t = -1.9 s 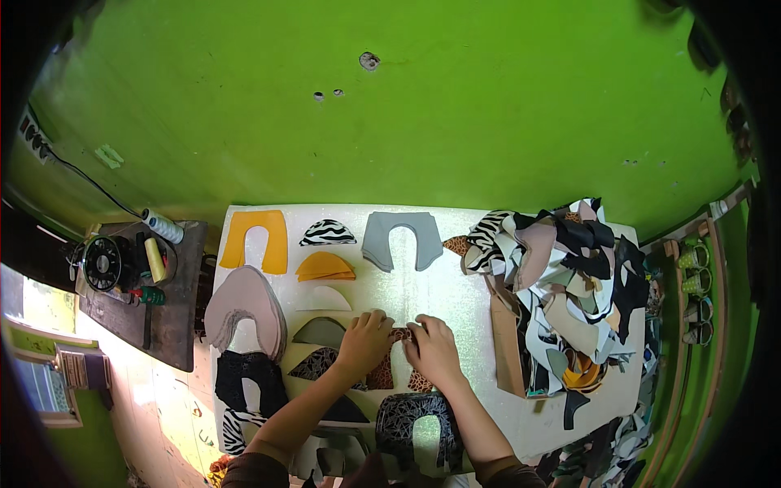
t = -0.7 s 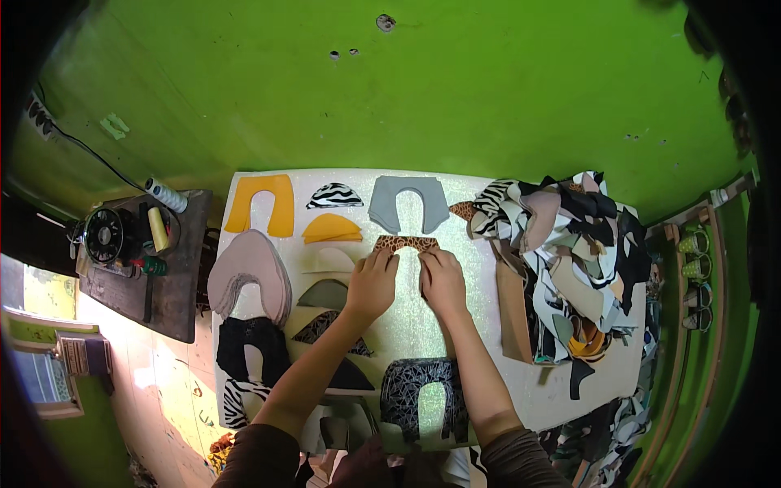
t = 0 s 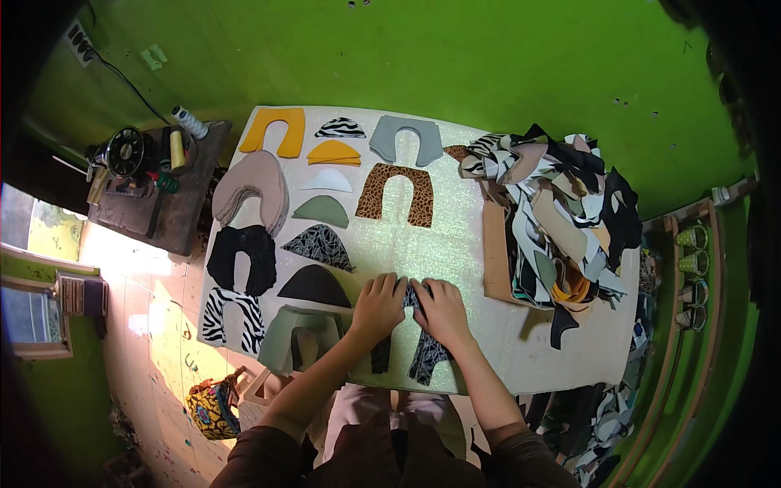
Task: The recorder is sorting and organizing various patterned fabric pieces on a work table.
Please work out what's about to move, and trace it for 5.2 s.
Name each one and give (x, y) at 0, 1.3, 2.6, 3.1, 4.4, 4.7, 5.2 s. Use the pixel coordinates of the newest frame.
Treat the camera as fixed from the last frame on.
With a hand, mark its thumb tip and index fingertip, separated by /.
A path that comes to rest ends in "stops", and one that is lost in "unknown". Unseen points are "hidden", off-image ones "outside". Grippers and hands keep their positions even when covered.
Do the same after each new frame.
black and grey patterned U-shaped fabric stack: (411, 315) (401, 252) (396, 247) (405, 252) stops
left hand: (400, 306)/(404, 276) (387, 283)/(387, 252) (378, 269)/(378, 241) (318, 240)/(306, 217) (307, 225)/(310, 205) (295, 293)/(294, 272) (307, 288)/(303, 270)
right hand: (421, 308)/(417, 280) (407, 278)/(420, 251) (408, 264)/(413, 239) (335, 260)/(350, 236) (342, 234)/(339, 212) (341, 306)/(333, 280) (332, 302)/(327, 280)

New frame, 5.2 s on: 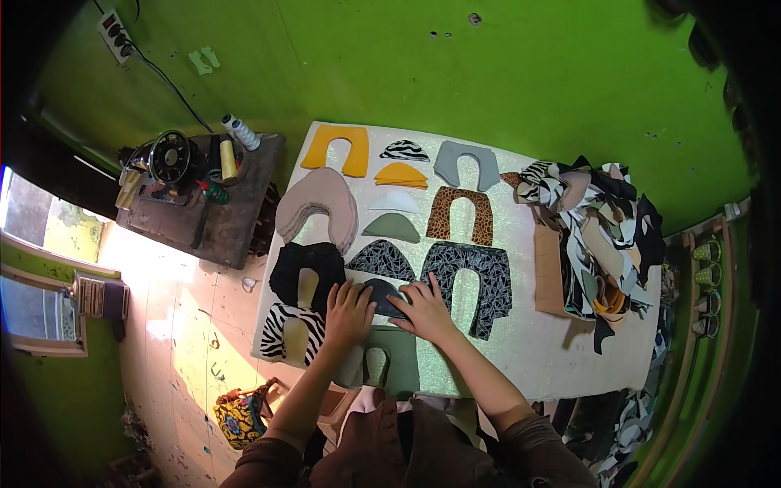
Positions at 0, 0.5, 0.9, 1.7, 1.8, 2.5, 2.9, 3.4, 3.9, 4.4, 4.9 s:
bunch of yellow U-shaped fabric pieces: (609, 305) (609, 305) (609, 305) (609, 305) (607, 307) (616, 304) (641, 287) (614, 306) (612, 303) (618, 309) (613, 311)
left hand: (373, 305)/(369, 288) (423, 301)/(424, 284) (505, 310)/(512, 290) (578, 304)/(578, 298) (581, 307)/(584, 299) (601, 308)/(603, 297) (620, 303)/(621, 278) (610, 281)/(608, 284) (614, 269)/(618, 286) (605, 257)/(612, 272) (617, 269)/(621, 279)
right hand: (396, 318)/(392, 298) (443, 303)/(442, 285) (517, 322)/(518, 303) (599, 322)/(602, 309) (609, 319)/(613, 304) (623, 312)/(623, 306) (647, 290)/(646, 283) (621, 316)/(626, 295) (635, 286)/(633, 271) (653, 304)/(649, 295) (627, 298)/(623, 290)

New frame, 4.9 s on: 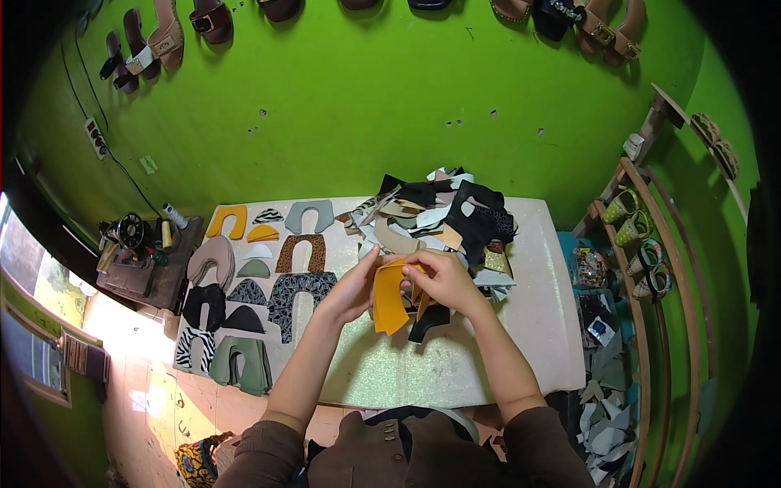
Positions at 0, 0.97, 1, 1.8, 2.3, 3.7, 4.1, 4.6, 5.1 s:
bunch of yellow U-shaped fabric pieces: (393, 288) (401, 265) (401, 265) (357, 267) (356, 270) (357, 272) (354, 268) (388, 256) (398, 269)
left hand: (376, 246)/(407, 259) (381, 256)/(393, 252) (380, 256)/(392, 252) (348, 249)/(355, 246) (348, 249)/(355, 247) (350, 259)/(355, 254) (343, 249)/(352, 246) (348, 221)/(373, 222) (376, 244)/(390, 235)
right hand: (406, 271)/(406, 267) (424, 267)/(429, 261) (425, 265)/(430, 259) (436, 283)/(432, 281) (445, 244)/(440, 238) (403, 304)/(398, 278) (436, 253)/(427, 233) (429, 214)/(419, 223) (417, 240)/(415, 235)

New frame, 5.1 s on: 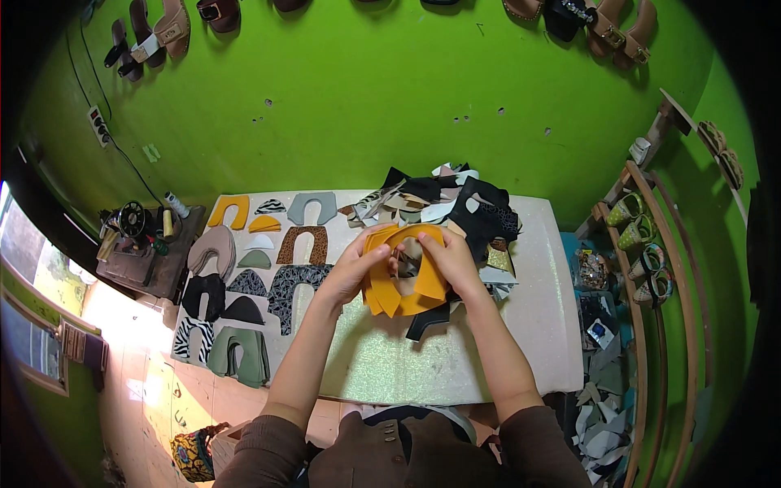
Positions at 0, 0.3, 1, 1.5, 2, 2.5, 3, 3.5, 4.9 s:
bunch of yellow U-shaped fabric pieces: (400, 264) (377, 272) (268, 275) (218, 270) (222, 242) (231, 207) (236, 212) (232, 209) (231, 206)
left hand: (378, 238)/(393, 229) (374, 253)/(385, 260) (278, 276)/(286, 273) (212, 267)/(220, 266) (211, 253)/(219, 250) (223, 215)/(225, 213) (222, 226)/(223, 219) (218, 236)/(225, 227) (232, 220)/(232, 208)
right hand: (419, 235)/(418, 230) (405, 269)/(404, 232) (308, 279)/(309, 266) (237, 271)/(237, 270) (245, 247)/(243, 248) (247, 214)/(251, 207) (256, 224)/(261, 212) (247, 236)/(242, 227) (242, 222)/(249, 206)

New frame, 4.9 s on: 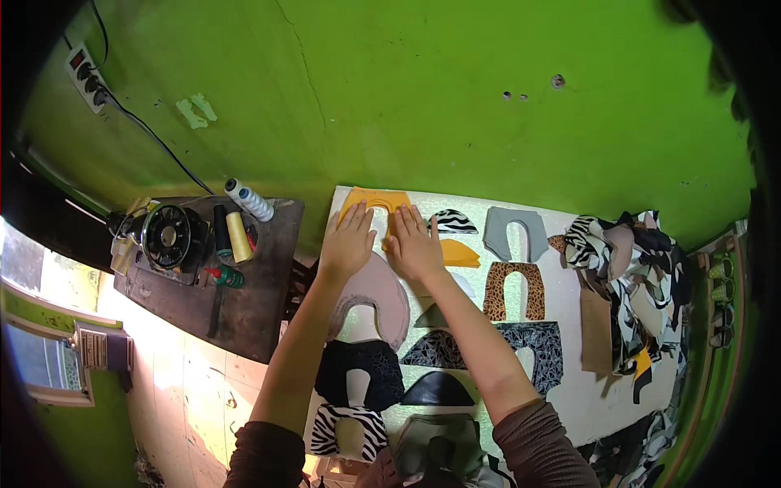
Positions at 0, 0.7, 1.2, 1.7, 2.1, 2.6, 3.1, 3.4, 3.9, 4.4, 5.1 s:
single yellow U-shaped fabric piece: (642, 362) (642, 362) (644, 361) (636, 356) (640, 372) (635, 386) (604, 375) (554, 361) (404, 308) (380, 233) (380, 209)
left hand: (373, 231)/(369, 209) (544, 370)/(540, 370) (620, 379)/(615, 372) (624, 367)/(619, 355) (640, 367)/(638, 357) (648, 377)/(641, 371) (592, 362)/(591, 358) (524, 360)/(539, 348) (361, 332)/(381, 318) (345, 273)/(352, 261) (350, 225)/(345, 217)
right hand: (394, 237)/(401, 209) (554, 368)/(551, 360) (635, 374)/(638, 364) (632, 375)/(629, 366) (651, 374)/(650, 367) (646, 387)/(639, 375) (623, 383)/(615, 372) (571, 374)/(562, 368) (449, 339)/(436, 324) (416, 261)/(409, 246) (410, 231)/(423, 215)

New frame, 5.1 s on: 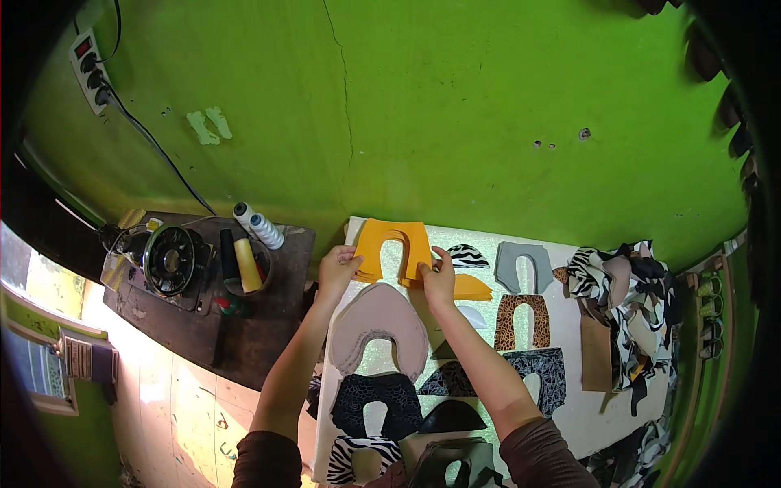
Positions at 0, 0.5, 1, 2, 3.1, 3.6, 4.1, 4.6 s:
olive green half-moon fabric piece: hidden hidden hidden hidden (622, 367) (622, 367) (622, 367) (619, 382)
left hand: (362, 257)/(355, 249) (371, 250)/(366, 234) (383, 252)/(380, 229) (505, 362)/(504, 338) (610, 374)/(611, 359) (609, 379)/(610, 365) (611, 387)/(609, 375) (612, 385)/(608, 375)
right hand: (421, 264)/(433, 248) (416, 258)/(420, 236) (396, 254)/(404, 230) (507, 365)/(506, 345) (616, 365)/(623, 351) (612, 354)/(615, 346) (631, 357)/(629, 351) (627, 383)/(615, 384)

